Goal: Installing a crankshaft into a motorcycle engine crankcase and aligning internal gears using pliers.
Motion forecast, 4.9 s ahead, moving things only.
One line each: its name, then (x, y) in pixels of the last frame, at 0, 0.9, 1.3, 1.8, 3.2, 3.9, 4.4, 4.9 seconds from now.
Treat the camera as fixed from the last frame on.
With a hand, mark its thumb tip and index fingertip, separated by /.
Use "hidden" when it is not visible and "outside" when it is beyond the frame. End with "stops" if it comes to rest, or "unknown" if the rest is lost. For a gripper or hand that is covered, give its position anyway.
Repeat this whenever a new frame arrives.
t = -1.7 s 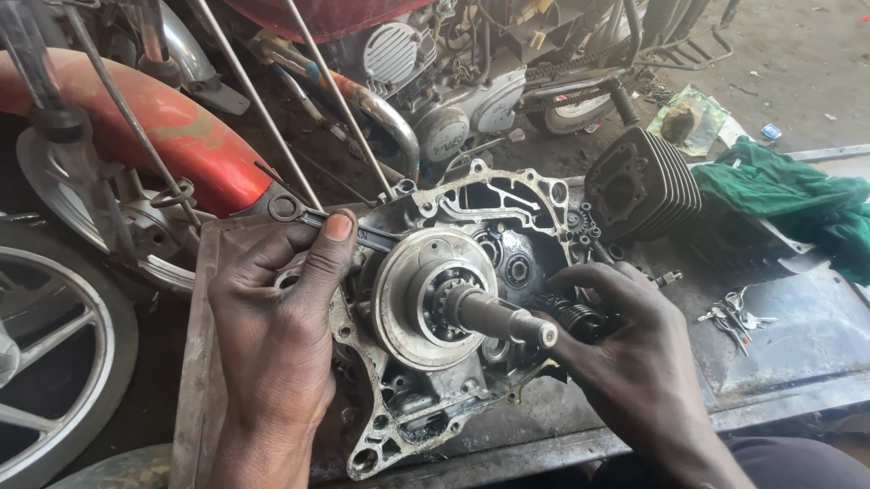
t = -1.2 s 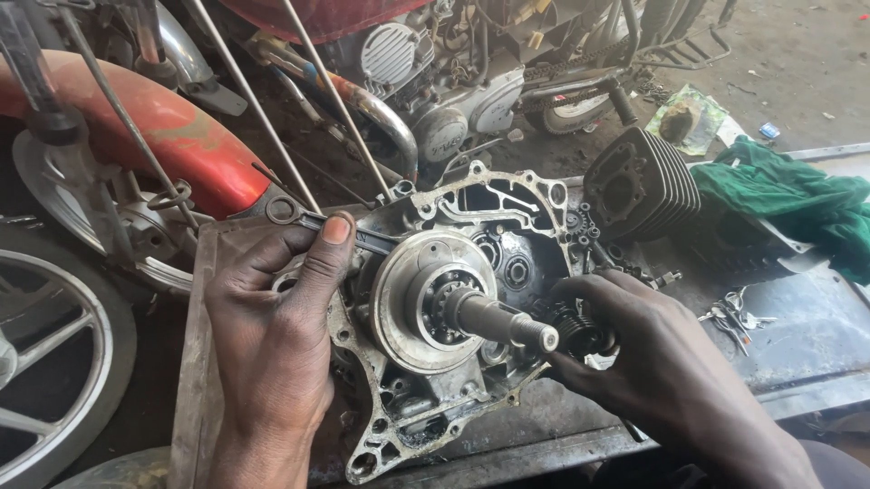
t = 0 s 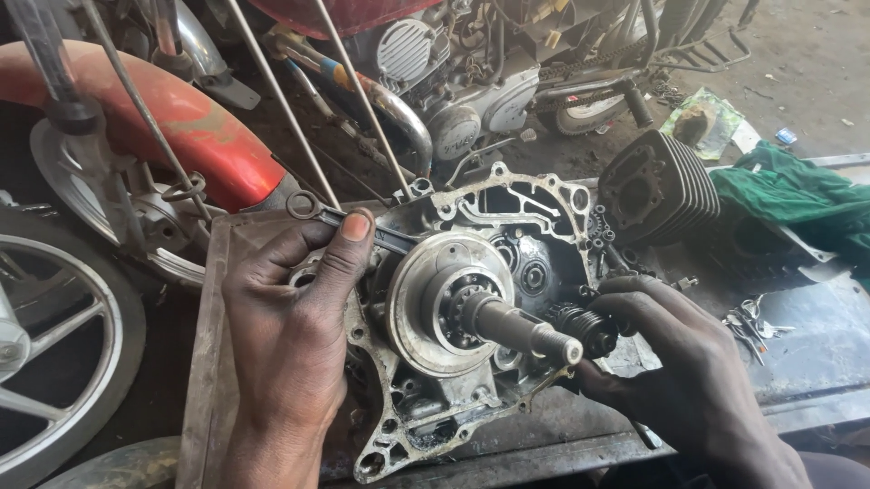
right hand: (569, 357)/(588, 312) (568, 359)/(586, 314) (567, 373)/(593, 288) (567, 364)/(595, 288) (623, 352)/(596, 301) (605, 294)/(565, 295) (608, 280)/(572, 318) (599, 282)/(568, 280)

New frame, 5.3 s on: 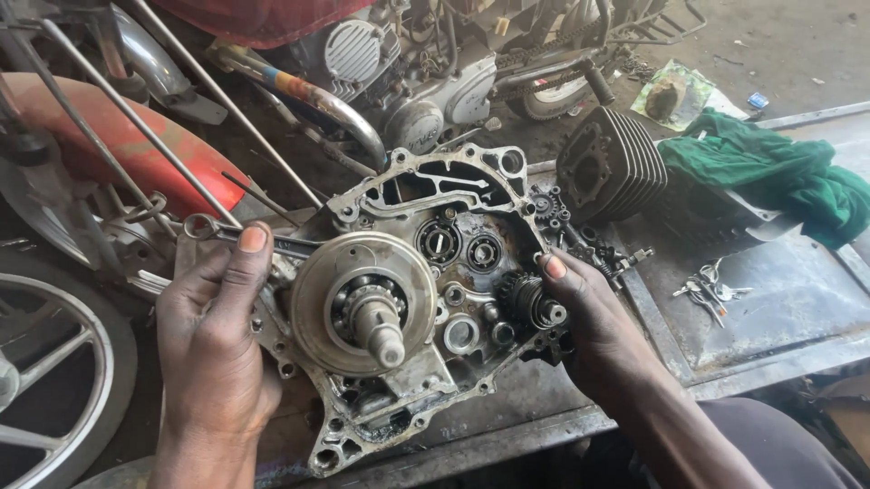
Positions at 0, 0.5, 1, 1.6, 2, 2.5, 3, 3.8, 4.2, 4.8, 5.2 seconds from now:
metal crankcase half with crankshaft: (401, 299) (419, 276) (468, 264) (528, 236) (464, 70) (320, 170) (268, 197) (333, 211) (341, 217) (331, 216) (328, 217)
left hand: (257, 231)/(264, 295) (206, 265)/(258, 251) (243, 295)/(283, 229) (260, 284)/(327, 245) (212, 150)/(297, 136) (56, 61)/(249, 51) (118, 86)/(269, 65) (224, 137)/(322, 123) (252, 151)/(324, 143) (234, 153)/(307, 157) (332, 165)/(300, 159)
right hand: (543, 265)/(536, 253) (590, 304)/(527, 232) (643, 348)/(609, 235) (715, 394)/(718, 223) (628, 276)/(761, 36) (383, 314)/(497, 162) (303, 333)/(359, 230) (340, 312)/(375, 241) (347, 322)/(380, 256) (335, 328)/(371, 260) (347, 308)/(354, 266)

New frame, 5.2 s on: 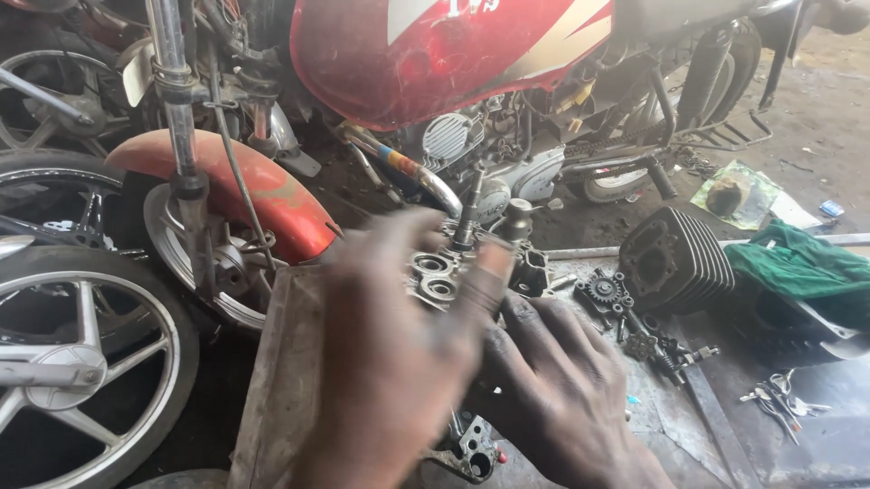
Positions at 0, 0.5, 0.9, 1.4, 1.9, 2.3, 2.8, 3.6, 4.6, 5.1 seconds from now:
metal crankcase half with crankshaft: (455, 278) (442, 284) (442, 297) (453, 291) (451, 291) (450, 289) (458, 293) (444, 314) (434, 319) (429, 307)
left hand: (488, 247)/(448, 234) (480, 241)/(480, 288) (457, 234)/(469, 285) (436, 223)/(458, 295) (417, 220)/(438, 297) (414, 225)/(435, 295) (440, 274)/(449, 329) (418, 346)/(439, 381) (390, 355)/(414, 374) (389, 362)/(410, 385)
right hand: (459, 354)/(470, 321) (455, 355)/(460, 347) (552, 213)/(538, 222) (501, 223)/(492, 236) (512, 216)/(497, 227) (547, 223)/(517, 219) (579, 232)/(548, 231) (584, 245)/(568, 245) (518, 259)/(506, 242) (517, 248)/(495, 234)

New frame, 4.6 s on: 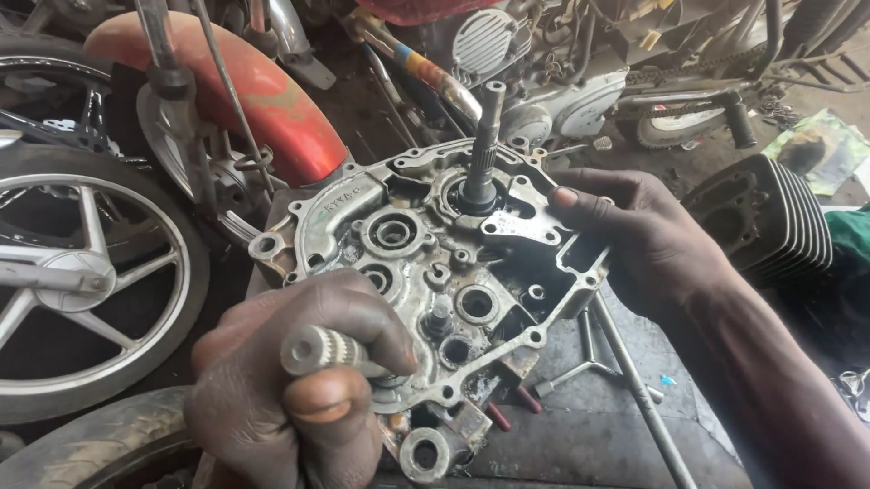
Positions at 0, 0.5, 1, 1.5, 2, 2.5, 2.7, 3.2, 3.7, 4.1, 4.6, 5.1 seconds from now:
metal crankcase half with crankshaft: (438, 278) (431, 263) (462, 266) (471, 277) (450, 288) (454, 279) (447, 273) (452, 282) (452, 281) (443, 291) (450, 289) (442, 304)
right hand: (558, 206)/(543, 183) (560, 191)/(530, 171) (600, 203)/(565, 162) (592, 225)/(564, 190) (575, 220)/(546, 186) (577, 214)/(551, 177) (572, 211)/(544, 180) (565, 222)/(537, 194) (564, 231)/(538, 198) (560, 236)/(534, 197) (547, 223)/(543, 208) (539, 248)/(546, 211)

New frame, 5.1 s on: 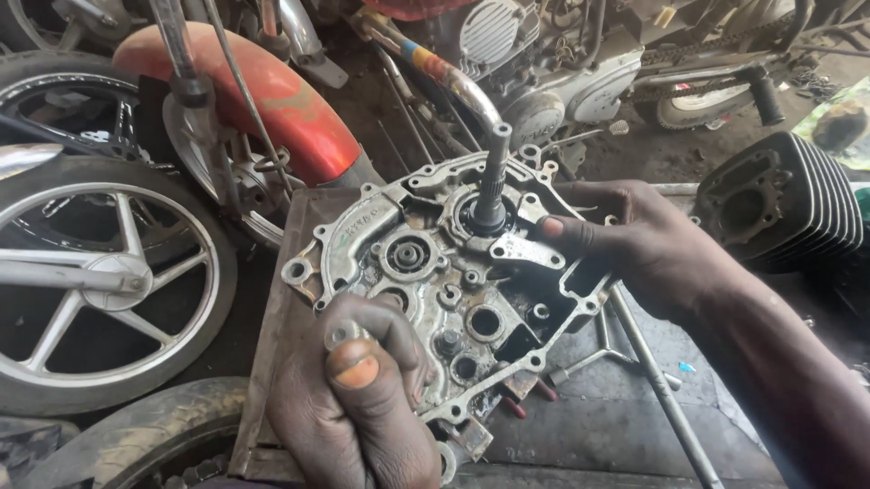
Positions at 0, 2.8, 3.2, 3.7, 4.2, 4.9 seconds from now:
metal crankcase half with crankshaft: (449, 285) (444, 307) (443, 306) (415, 299) (443, 301) (417, 311)
left hand: (350, 339)/(416, 385) (461, 407)/(469, 426) (450, 411)/(468, 440) (343, 390)/(416, 414) (330, 374)/(396, 403) (267, 440)/(367, 433)
right hand: (543, 230)/(554, 195) (529, 217)/(533, 168) (526, 218)/(546, 175) (575, 154)/(550, 170) (562, 258)/(547, 245) (548, 199)/(532, 217)

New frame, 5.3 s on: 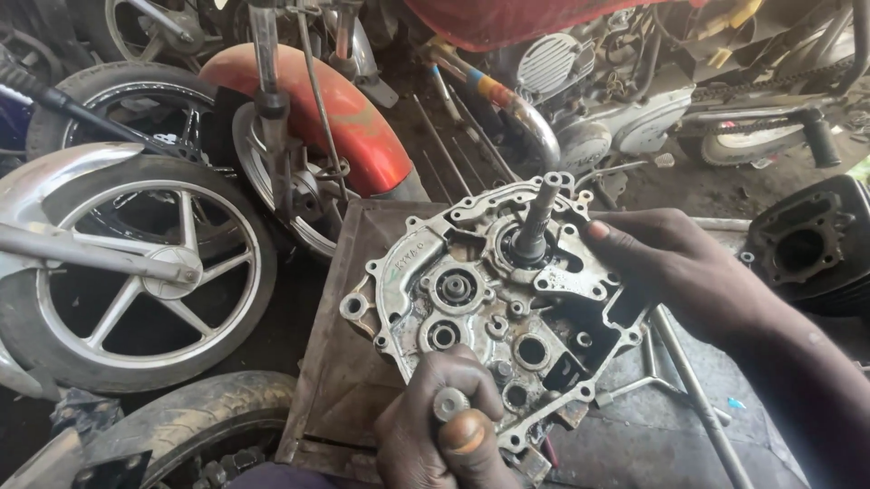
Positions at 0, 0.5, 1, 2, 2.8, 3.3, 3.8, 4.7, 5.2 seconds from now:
left hand: (457, 412)/(500, 431) (452, 400)/(500, 417) (475, 401)/(494, 420) (439, 379)/(463, 420) (454, 392)/(481, 412) (453, 391)/(479, 406) (455, 390)/(485, 407) (437, 392)/(481, 419) (439, 408)/(487, 409)
right hand: (587, 236)/(606, 284) (589, 238)/(564, 232) (590, 236)/(617, 278) (602, 237)/(584, 195) (597, 236)/(582, 200) (598, 238)/(583, 202) (593, 242)/(585, 223) (527, 351)/(509, 349) (453, 422)/(484, 404)

